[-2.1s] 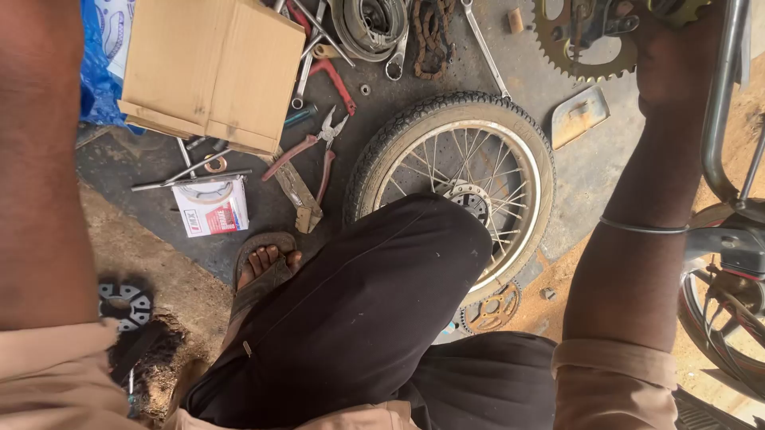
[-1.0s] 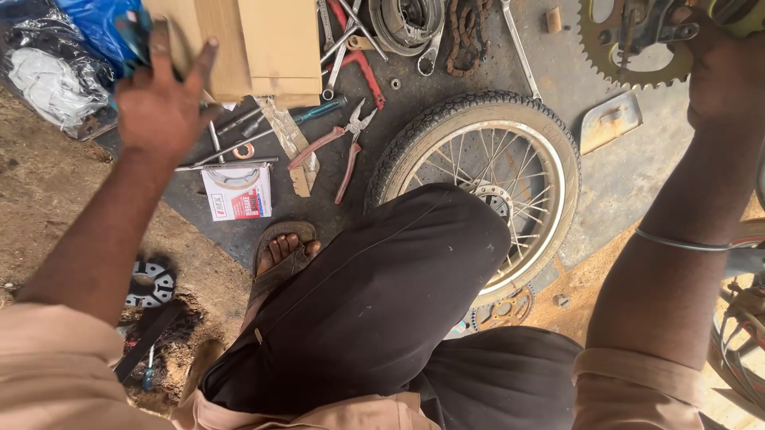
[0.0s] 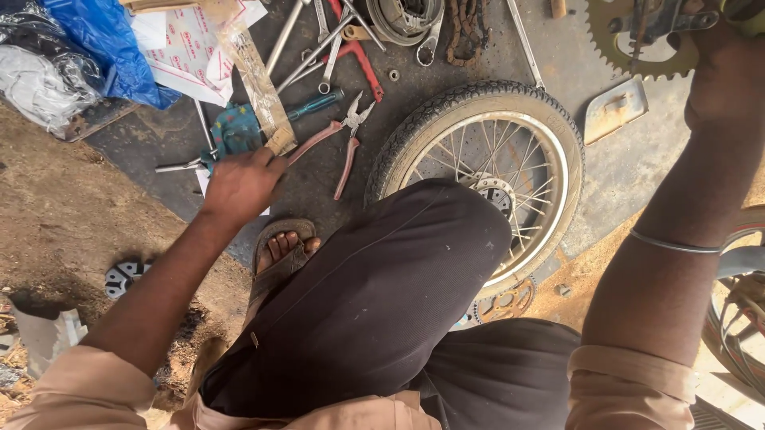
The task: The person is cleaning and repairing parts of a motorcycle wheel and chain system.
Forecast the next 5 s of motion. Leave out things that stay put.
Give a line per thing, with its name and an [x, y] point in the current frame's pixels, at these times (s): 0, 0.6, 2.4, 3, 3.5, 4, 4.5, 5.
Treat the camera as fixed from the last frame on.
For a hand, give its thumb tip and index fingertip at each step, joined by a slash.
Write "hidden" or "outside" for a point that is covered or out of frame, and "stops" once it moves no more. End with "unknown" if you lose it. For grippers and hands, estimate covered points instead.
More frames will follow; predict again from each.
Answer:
teal cleaning rag: [235, 131] [431, 122] [414, 144] [412, 143] [410, 140] [414, 135] [422, 126] [429, 120]
white plastic packet with red print: [191, 50] [191, 50] [181, 31] [146, 21] outside stops
taped cardboard strip: [258, 84] [258, 84] [173, 61] hidden hidden hidden hidden hidden
steel axle nut: hidden hidden [305, 57] [305, 57] [305, 57] [305, 57] [304, 43] [303, 29]
left hand: [281, 177]/[276, 166] [405, 121]/[407, 111] outside [130, 15]/[109, 12] [192, 38]/outside [217, 33]/[182, 3] [314, 58]/[322, 32] [302, 46]/[298, 26]
right hand: [696, 7]/[711, 1] [477, 138]/[499, 115] [393, 158]/[439, 127] [393, 157]/[437, 125] [393, 152]/[438, 119] [396, 147]/[442, 115] [400, 135]/[447, 116] [409, 129]/[450, 113]

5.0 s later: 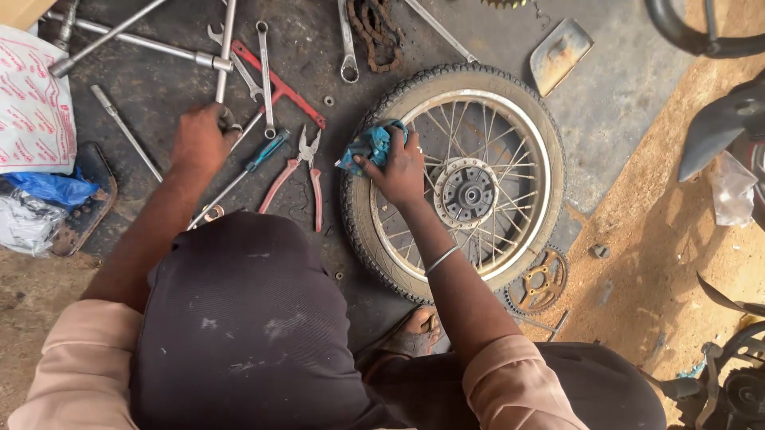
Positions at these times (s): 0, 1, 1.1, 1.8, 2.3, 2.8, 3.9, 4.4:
teal cleaning rag: [372, 145] [368, 147] [366, 147] [369, 150] [546, 10] hidden hidden hidden
pink-handled pliers: [302, 165] [289, 156] [254, 139] [88, 74] stops
teal-handled screwdriver: [252, 166] [252, 147] [227, 155] [229, 172] hidden hidden hidden hidden
steel axle nut: [227, 119] hidden hidden hidden outside outside hidden hidden
left hand: [238, 132]/[228, 119] [250, 182]/[230, 170] [211, 165]/[187, 162] outside/[269, 8] outside outside outside outside
right hand: [357, 160]/[389, 129] [353, 163]/[389, 127] [353, 163]/[389, 127] [376, 148]/[397, 113] outside outside outside outside

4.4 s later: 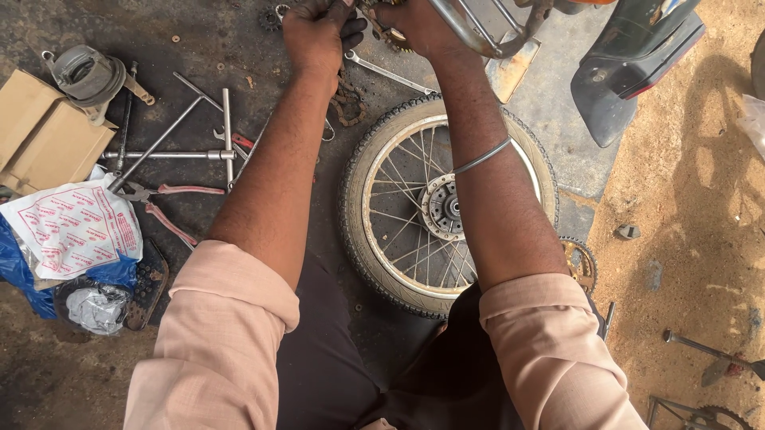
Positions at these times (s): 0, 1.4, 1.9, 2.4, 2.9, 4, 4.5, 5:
left hand: outside/[349, 0] [349, 3]/outside outside [348, 7]/[345, 0] [337, 7]/[337, 1] [336, 3]/[337, 3] outside [346, 3]/outside

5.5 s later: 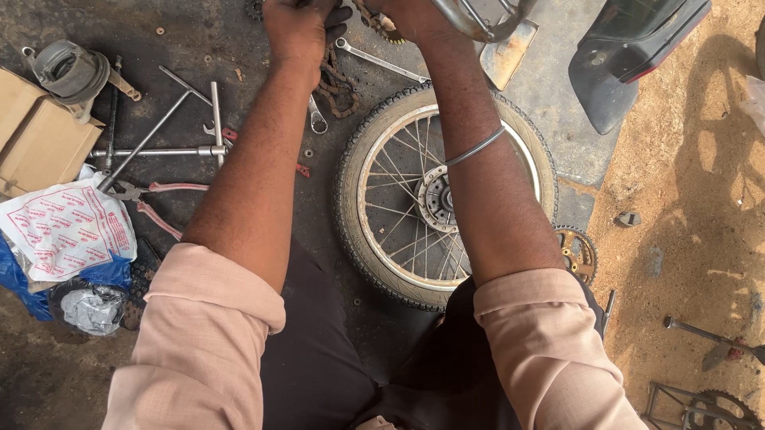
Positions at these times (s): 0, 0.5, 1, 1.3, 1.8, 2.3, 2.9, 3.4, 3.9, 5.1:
teal cleaning rag: hidden hidden hidden hidden hidden hidden hidden hidden [440, 54] outside
left hand: outside outside outside outside outside outside outside outside/[347, 6] outside/[350, 9] outside/[357, 14]
right hand: outside outside outside [352, 2]/outside [349, 1]/outside outside [371, 2]/outside [372, 12]/outside [406, 20]/outside [392, 7]/outside

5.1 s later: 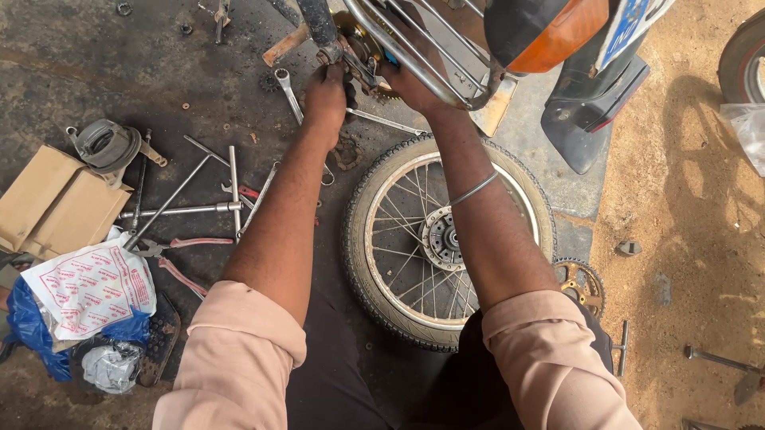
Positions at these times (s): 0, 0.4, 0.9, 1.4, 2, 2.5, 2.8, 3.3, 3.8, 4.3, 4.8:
teal cleaning rag: [390, 57] [390, 56] [384, 48] [383, 48] hidden hidden hidden hidden hidden [427, 108] [481, 330]
large offset ring spanner: [296, 110] [296, 110] [296, 110] [296, 110] [291, 94] [336, 151] [355, 148] [397, 143] [398, 136] [389, 169] [344, 164]
steel axle nut: [327, 56] [328, 58] [324, 53] [323, 53] [317, 48] [312, 43] [309, 41] [309, 41] hidden hidden hidden
left hand: [338, 61]/[349, 73] [348, 68]/[334, 75] [332, 61]/[343, 78] [334, 57]/[344, 76] [320, 145]/[299, 138] [353, 179]/[350, 171] [363, 185]/[349, 178] [411, 158]/[404, 167] [377, 127]/[375, 130] [357, 107]/[360, 106] [361, 118]/[342, 101]
right hand: [378, 65]/[384, 15] [383, 65]/[385, 13] [379, 56]/[383, 7] [379, 57]/[386, 7] [378, 45]/[379, 39] [361, 43]/[368, 37] [362, 46]/[357, 17] [350, 55]/[350, 16] [347, 60]/[350, 15] [386, 82]/[409, 27] [467, 306]/[465, 261]

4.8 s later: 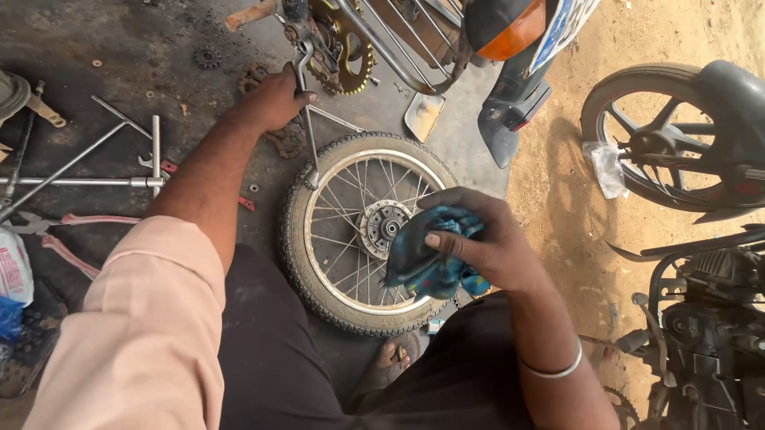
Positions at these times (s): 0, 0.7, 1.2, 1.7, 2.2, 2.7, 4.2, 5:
teal cleaning rag: [438, 253] [436, 186] [433, 187] [434, 183] [436, 179] [424, 162] [413, 114] [410, 116]
large offset ring spanner: [307, 119] [339, 116] [347, 94] [304, 111] [332, 118] [347, 113] [334, 124] [296, 113]
left hand: [313, 93]/[293, 76] [317, 67]/[322, 80] [306, 41]/[325, 62] [309, 75]/[299, 73] [316, 70]/[313, 80] [321, 59]/[329, 74] [325, 78]/[321, 88] [307, 80]/[291, 81]
right hand: [428, 231]/[424, 198] [425, 181]/[433, 152] [415, 190]/[421, 160] [414, 186]/[421, 157] [417, 182]/[426, 151] [413, 151]/[419, 126] [435, 56]/[444, 62] [433, 56]/[440, 63]

